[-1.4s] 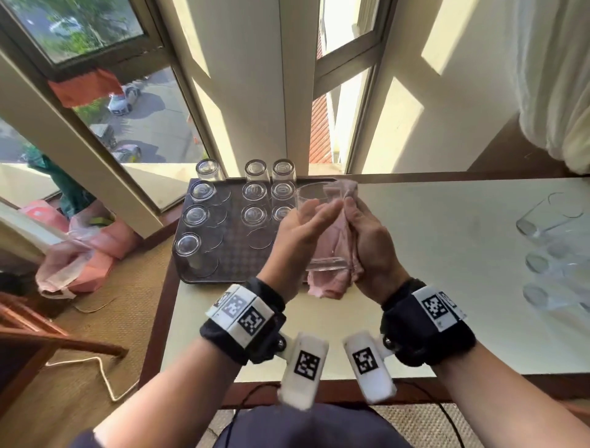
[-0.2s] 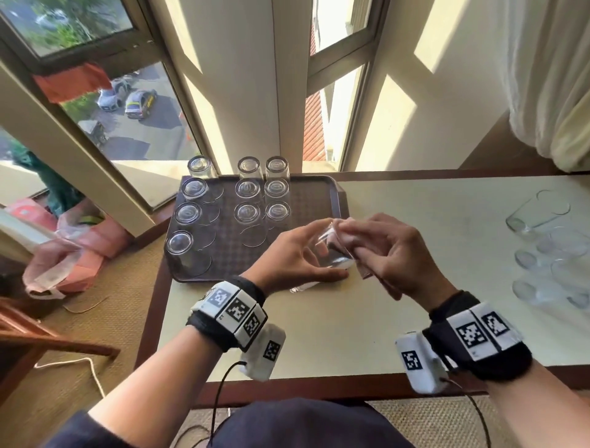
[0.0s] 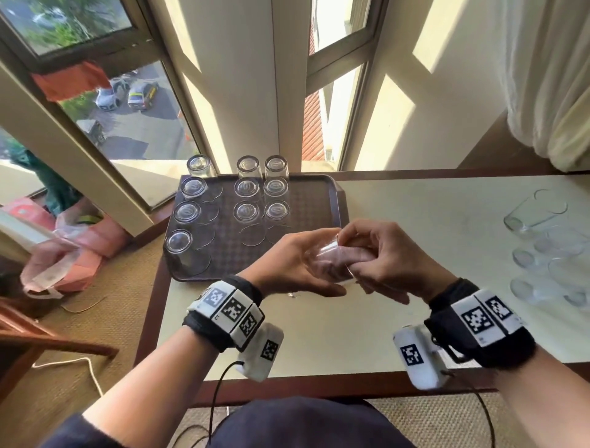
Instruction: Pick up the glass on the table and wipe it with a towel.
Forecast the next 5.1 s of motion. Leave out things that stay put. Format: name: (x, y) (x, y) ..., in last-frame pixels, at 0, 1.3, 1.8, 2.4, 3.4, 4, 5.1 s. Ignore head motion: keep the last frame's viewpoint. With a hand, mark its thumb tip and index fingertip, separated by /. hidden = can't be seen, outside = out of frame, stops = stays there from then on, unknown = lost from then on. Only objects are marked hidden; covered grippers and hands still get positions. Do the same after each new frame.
clear drinking glass: (321, 263) (328, 231) (331, 219) (328, 220) (326, 214) (325, 215) (313, 217)
pink towel: (339, 258) (346, 229) (339, 218) (335, 222) (331, 217) (333, 218) (311, 224)
left hand: (340, 288)/(342, 233) (328, 239)/(339, 222) (339, 239)/(327, 199) (332, 233)/(322, 200) (327, 243)/(316, 194) (331, 237)/(319, 206) (314, 242)/(295, 197)
right hand: (347, 267)/(338, 246) (345, 244)/(341, 220) (362, 213)/(353, 206) (376, 203)/(339, 218) (342, 212)/(333, 215) (350, 213)/(335, 215) (334, 209)/(318, 221)

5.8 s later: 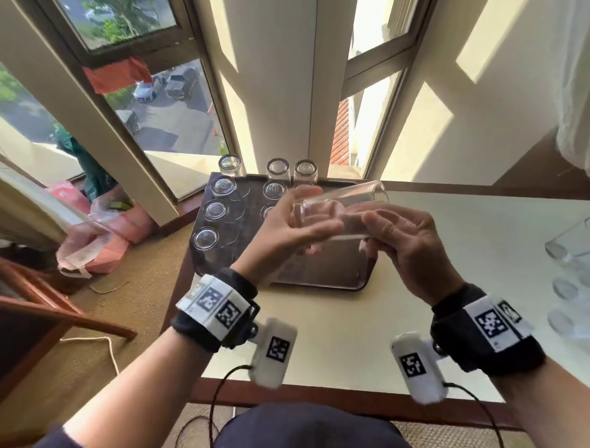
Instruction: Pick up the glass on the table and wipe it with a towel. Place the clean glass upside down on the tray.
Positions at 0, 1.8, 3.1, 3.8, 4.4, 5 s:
clear drinking glass: (341, 212) hidden (277, 251) stops
clear drinking glass: (573, 320) (573, 320) (573, 320) (573, 320) (499, 282) (395, 228)
pink towel: (336, 219) hidden hidden hidden hidden (423, 219)

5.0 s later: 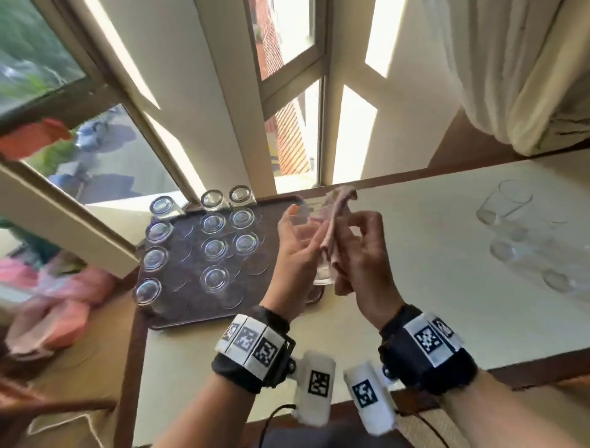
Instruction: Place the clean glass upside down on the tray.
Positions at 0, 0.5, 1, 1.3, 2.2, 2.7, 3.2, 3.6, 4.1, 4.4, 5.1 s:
clear drinking glass: (315, 242) (289, 238) (302, 240) (301, 240) (314, 248) (321, 245) (322, 230) (324, 241) (312, 244) (298, 260) (318, 256)
pink towel: (336, 229) (300, 264) (313, 271) (315, 273) (322, 271) (331, 278) (332, 260) (338, 262) (323, 251) (321, 277) (345, 298)
left hand: (327, 227)/(304, 207) (292, 208)/(295, 208) (301, 217)/(309, 218) (314, 217)/(284, 205) (294, 205)/(315, 213) (292, 202)/(324, 221) (304, 192)/(308, 200) (313, 202)/(320, 208) (282, 216)/(306, 216) (315, 233)/(304, 232) (330, 262)/(311, 221)
right hand: (342, 216)/(341, 214) (311, 220)/(279, 216) (325, 219)/(293, 221) (318, 222)/(300, 206) (334, 217)/(302, 214) (348, 219)/(307, 218) (344, 205)/(314, 204) (351, 208)/(314, 211) (330, 212)/(306, 210) (320, 227)/(290, 230) (330, 242)/(317, 261)

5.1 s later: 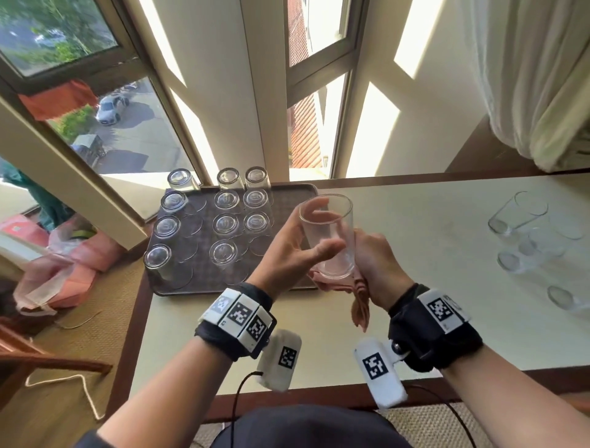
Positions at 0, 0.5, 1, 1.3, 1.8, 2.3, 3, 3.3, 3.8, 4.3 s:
clear drinking glass: (329, 236) (300, 263) (294, 262) (297, 265) (302, 230) (296, 226) (315, 217) (311, 224) (317, 228) (311, 234)
pink towel: (350, 282) (333, 251) (330, 246) (308, 260) (304, 232) (312, 228) (307, 225) (303, 227) (306, 231) (301, 241)
left hand: (344, 239)/(326, 202) (328, 279)/(324, 236) (322, 277)/(321, 235) (326, 272)/(325, 242) (297, 235)/(305, 217) (299, 252)/(297, 207) (314, 249)/(302, 188) (310, 249)/(298, 201) (313, 259)/(306, 201) (308, 270)/(296, 204)
right hand: (342, 226)/(327, 244) (360, 271)/(324, 247) (343, 248)/(339, 229) (319, 297)/(300, 257) (316, 250)/(310, 215) (318, 250)/(310, 211) (333, 211)/(315, 207) (319, 237)/(307, 215) (334, 234)/(311, 216) (333, 235)/(310, 227)

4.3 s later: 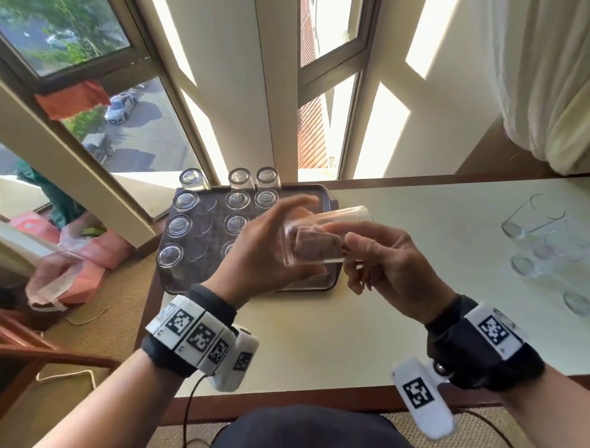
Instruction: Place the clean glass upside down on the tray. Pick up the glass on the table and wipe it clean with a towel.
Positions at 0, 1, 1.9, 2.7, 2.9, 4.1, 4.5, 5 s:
clear drinking glass: (328, 236) (335, 232) (319, 227) hidden hidden (269, 261) stops
pink towel: (319, 243) (340, 237) (320, 232) hidden hidden hidden hidden hidden
left hand: (324, 272)/(313, 205) (334, 226)/(329, 212) (318, 240)/(304, 208) unknown
right hand: (353, 238)/(327, 229) (351, 243)/(342, 218) (334, 248)/(319, 223) unknown

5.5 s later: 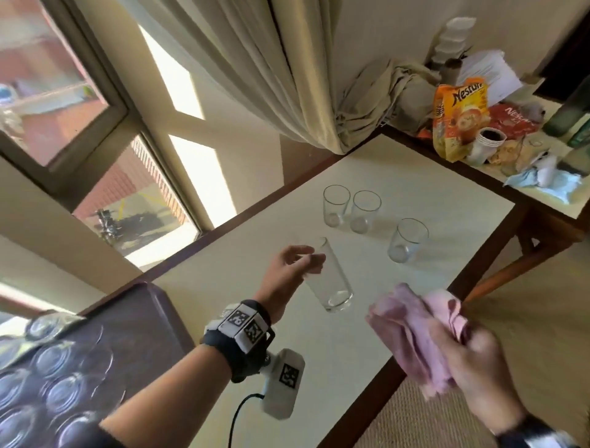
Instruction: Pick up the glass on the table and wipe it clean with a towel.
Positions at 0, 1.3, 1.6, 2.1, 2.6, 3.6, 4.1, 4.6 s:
clear drinking glass: hidden outside outside outside (4, 394) (11, 408) (25, 402) (20, 399)
pink towel: hidden (2, 437) (26, 418) (28, 416) (51, 397) (72, 413) (80, 398) (67, 391)

